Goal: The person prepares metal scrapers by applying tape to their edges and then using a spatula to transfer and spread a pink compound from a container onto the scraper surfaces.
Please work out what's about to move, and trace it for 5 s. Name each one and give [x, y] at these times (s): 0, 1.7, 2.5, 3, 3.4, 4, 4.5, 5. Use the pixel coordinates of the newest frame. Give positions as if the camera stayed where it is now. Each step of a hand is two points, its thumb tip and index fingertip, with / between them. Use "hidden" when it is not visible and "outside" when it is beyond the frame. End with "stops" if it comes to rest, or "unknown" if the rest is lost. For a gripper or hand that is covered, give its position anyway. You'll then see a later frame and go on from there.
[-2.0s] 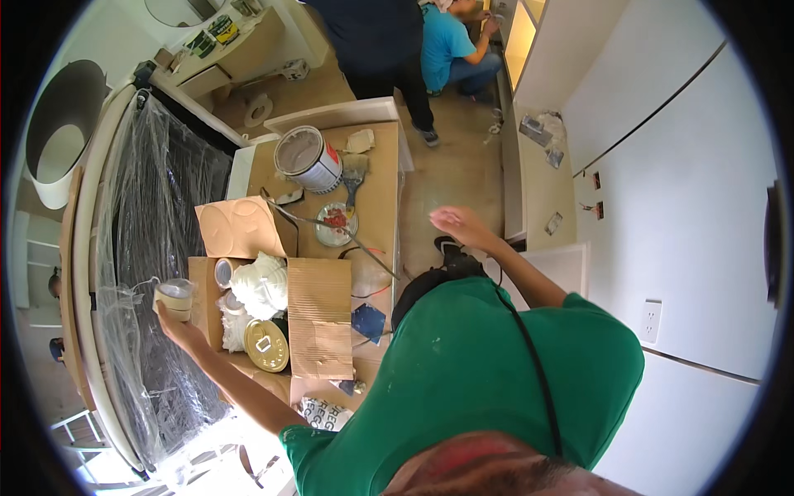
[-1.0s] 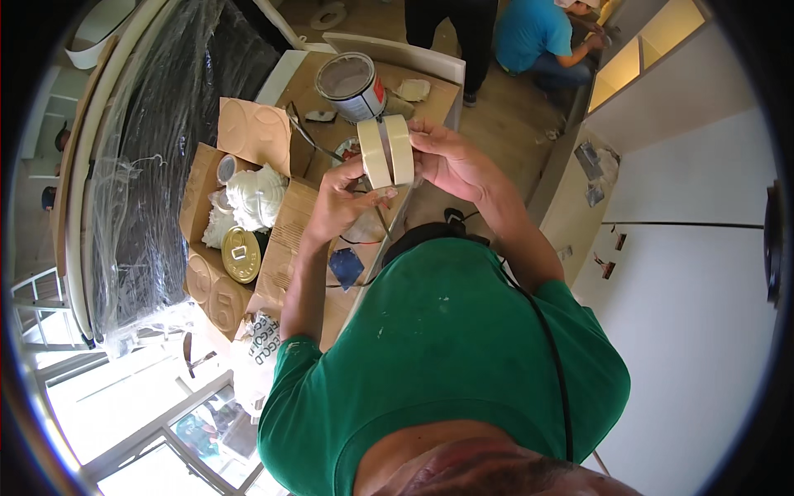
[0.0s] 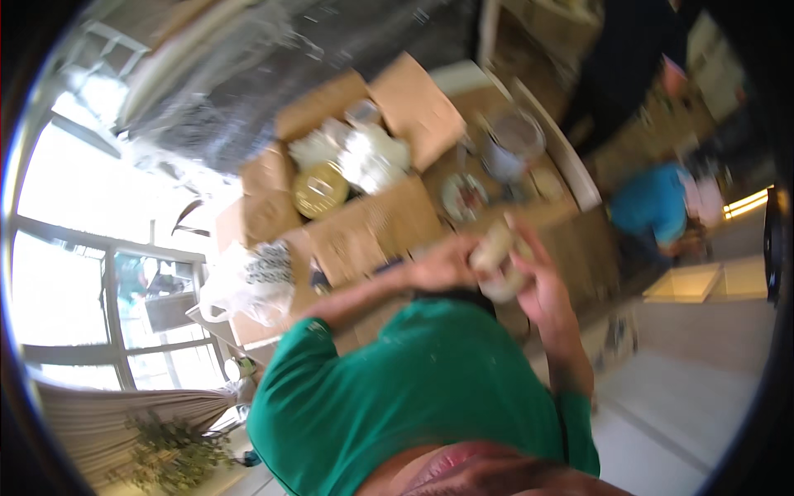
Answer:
masking tape roll: [505, 280] [630, 282] [682, 265] [680, 255] [681, 252] hidden hidden hidden
masking tape roll with clear wrapper: [491, 248] [540, 228] [625, 169] [639, 177] [663, 189] [666, 207] [608, 283] [601, 343]
left hand: [491, 279]/[501, 262] [536, 211]/[534, 219] [622, 152]/[620, 160] [637, 159]/[639, 167] [661, 173]/[663, 181] [669, 204]/[667, 211] [601, 283]/[603, 269] [585, 372]/[600, 351]
right hand: [515, 258]/[512, 221] [640, 284]/[637, 280] [689, 267]/[685, 261] [685, 260]/[683, 256] [686, 259]/[682, 254] [684, 191]/[678, 188] [611, 255]/[607, 262] [600, 306]/[599, 319]

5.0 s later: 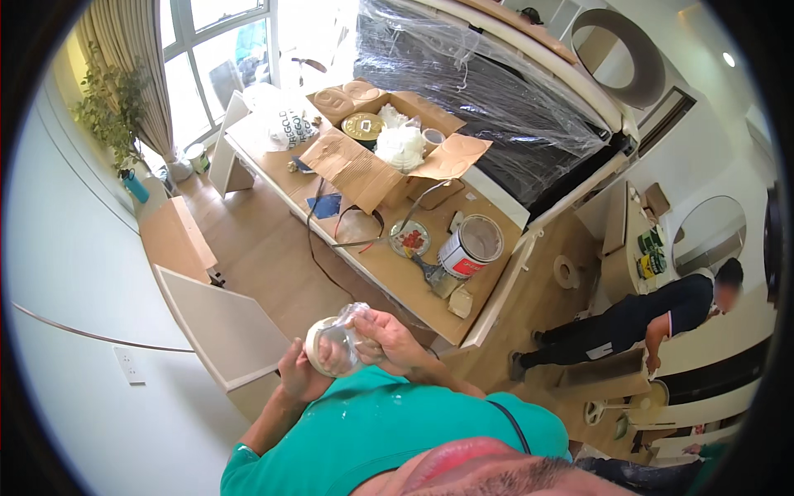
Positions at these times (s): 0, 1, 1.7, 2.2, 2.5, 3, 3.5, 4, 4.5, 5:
masking tape roll with clear wrapper: [330, 346] [239, 215] [191, 158] [213, 100] [233, 98] [217, 97] [230, 91] [252, 215] [245, 229] hidden
left hand: [294, 337]/[323, 358] [223, 211]/[246, 217] [173, 163]/[189, 170] [206, 107]/[212, 108] [227, 100]/[235, 99] [216, 91]/[220, 97] [223, 82]/[229, 88] [198, 113]/[200, 115] [203, 109]/[205, 112] [204, 100]/[207, 102]
right hand: [364, 320]/[351, 327] [258, 183]/[258, 193] [214, 133]/[213, 140] [238, 88]/[239, 84] [232, 97]/[238, 96] [223, 86]/[227, 97] [236, 88]/[243, 91] [253, 216]/[250, 220] [250, 219]/[249, 224] outside

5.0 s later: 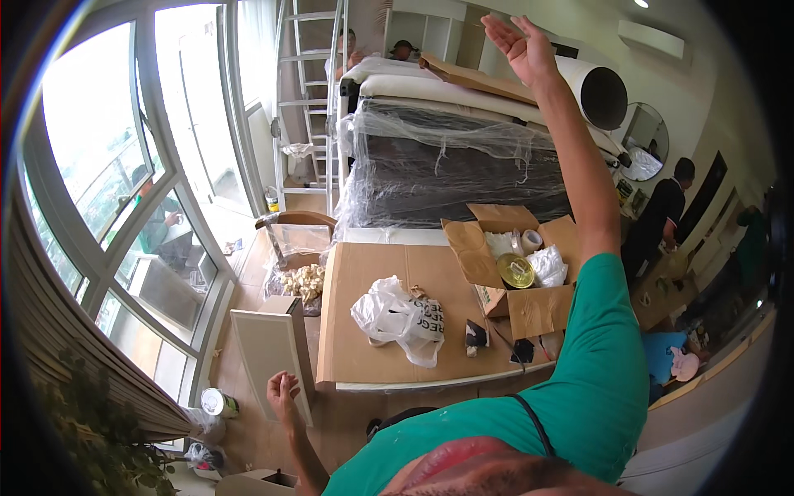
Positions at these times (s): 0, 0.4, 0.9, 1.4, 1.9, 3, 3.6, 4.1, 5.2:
masking tape roll: [531, 241] [531, 241] [531, 241] [531, 241] [526, 242] [534, 243] [535, 237] [576, 237] [471, 380]
left hand: [284, 376]/[286, 374] [285, 392]/[286, 391] [329, 330]/[331, 328] [437, 335]/[437, 336] [473, 358]/[468, 359] [529, 248]/[527, 234] [518, 259]/[516, 255] [521, 241]/[518, 232] [390, 368]/[357, 343]
right hand: [527, 22]/[506, 26] [453, 310]/[442, 304] [546, 337]/[539, 334] [555, 289]/[552, 286] [523, 244]/[523, 243] [527, 242]/[531, 243] [535, 237]/[536, 241] [571, 236]/[572, 239] [466, 388]/[462, 385]

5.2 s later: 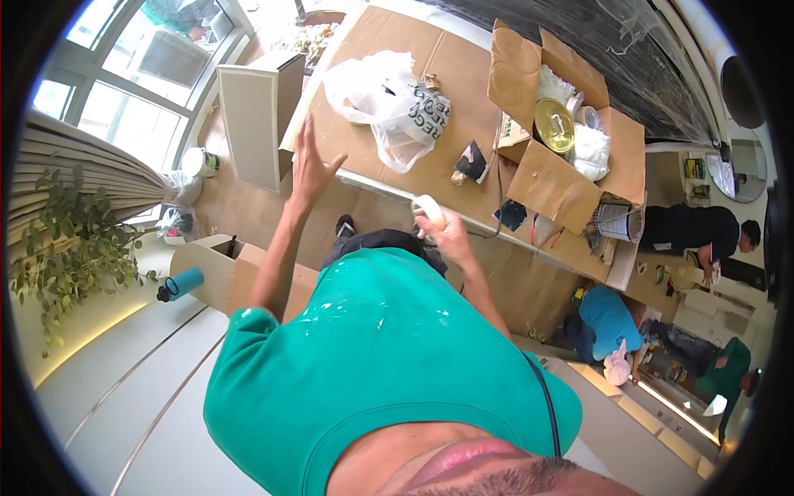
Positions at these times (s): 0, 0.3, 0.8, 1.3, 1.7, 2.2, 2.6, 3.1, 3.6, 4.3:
masking tape roll: [429, 213] [450, 228] [479, 216] [388, 189] [376, 199] [369, 83] [416, 71] [426, 84] stops
white printed plastic bag: [388, 105] [405, 108] [419, 107] [413, 104] stops
metal scraper with a putty blob: [471, 162] [471, 162] [471, 162] [471, 162] [471, 162] [471, 162] [471, 162] [471, 162] [471, 162] [450, 152]
left hand: [346, 155]/[314, 114] [384, 136]/[383, 96] [427, 159]/[422, 131] [354, 173]/[365, 162] [366, 192]/[372, 189] [356, 77]/[355, 83] [408, 57]/[404, 66] [449, 115]/[450, 112] [425, 161]/[426, 161] [445, 164]/[442, 173]
right hand: [418, 220]/[418, 213] [444, 223]/[442, 220] [473, 212]/[470, 211] [405, 182]/[391, 184] [393, 199]/[393, 196] [440, 277]/[439, 272] [441, 288]/[436, 282] [453, 290]/[448, 284] [475, 196]/[467, 195] [465, 195]/[463, 194]

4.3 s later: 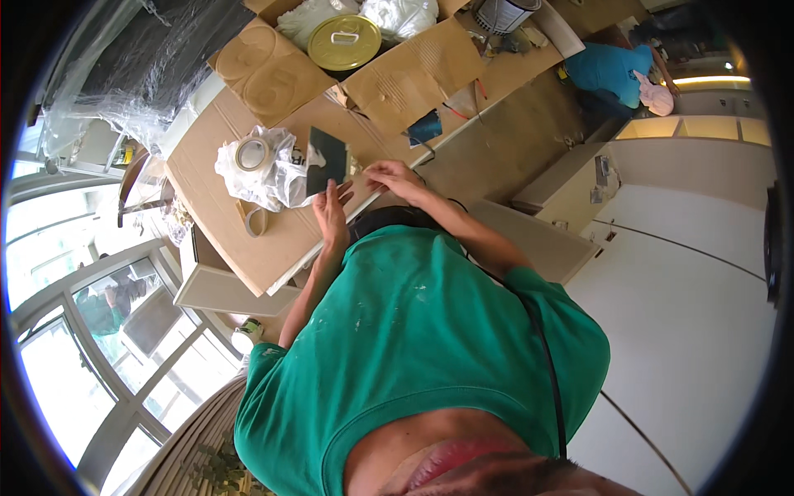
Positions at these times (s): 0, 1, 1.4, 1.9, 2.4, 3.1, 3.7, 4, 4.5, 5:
metal scraper with a putty blob: [325, 161] [282, 217] [267, 232] [268, 274] [278, 310] [281, 303] [288, 288] [314, 269] [402, 195] [478, 98]
dark blue metal scraper: [423, 128] [413, 123] [461, 125] [404, 177] [380, 195] [405, 154] [400, 181] [406, 190] [481, 147] [600, 112]
left hand: [329, 182]/[338, 186] [293, 247]/[272, 247] [266, 265]/[264, 255] [255, 304]/[254, 290] [270, 335]/[266, 321] [269, 329]/[266, 312] [270, 319]/[269, 303] [304, 279]/[310, 278] [454, 206]/[449, 213] [494, 79]/[500, 82]
right hand: [374, 171]/[373, 170] [415, 136]/[429, 96] [466, 123]/[468, 121] [420, 181]/[408, 170] [391, 194]/[378, 188] [408, 144]/[420, 140] [399, 182]/[396, 179] [416, 172]/[406, 176] [494, 133]/[485, 137] [591, 114]/[588, 120]

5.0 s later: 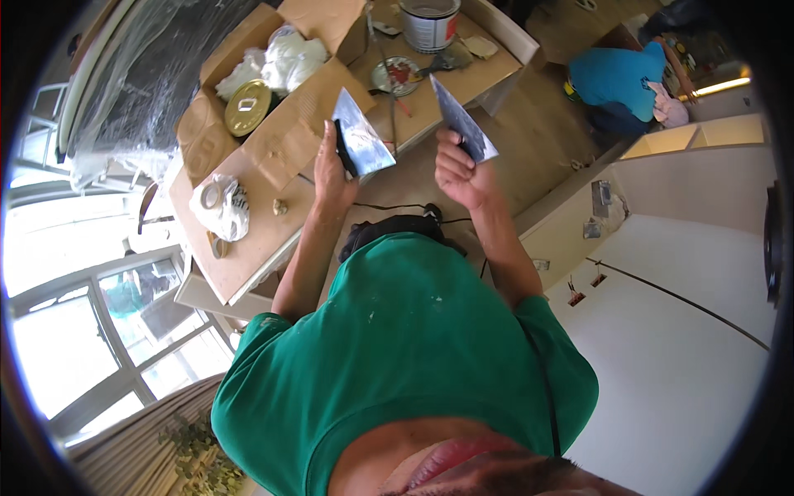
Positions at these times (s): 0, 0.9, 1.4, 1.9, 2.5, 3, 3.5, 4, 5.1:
metal scraper with a putty blob: [360, 136] [380, 47] [434, 61] [356, 91] [387, 82] [404, 49] [422, 28] [468, 58] [435, 73]
dark blue metal scraper: [462, 123] [524, 49] [492, 55] [384, 49] [412, 49] [494, 35] [478, 37] [499, 33] [455, 49]
left hand: [327, 123]/[349, 121] [349, 33]/[371, 33] [428, 26]/[431, 40] [334, 63]/[352, 57] [362, 66]/[381, 64] [373, 46]/[386, 43] [406, 30]/[408, 35] [458, 42]/[456, 48] [405, 57]/[423, 59]
right hand: [461, 129]/[454, 138] [501, 62]/[497, 52] [472, 69]/[480, 73] [482, 98]/[487, 75] [456, 92]/[449, 94] [507, 31]/[499, 29] [490, 31]/[485, 30] [512, 24]/[506, 23] [471, 64]/[452, 52]

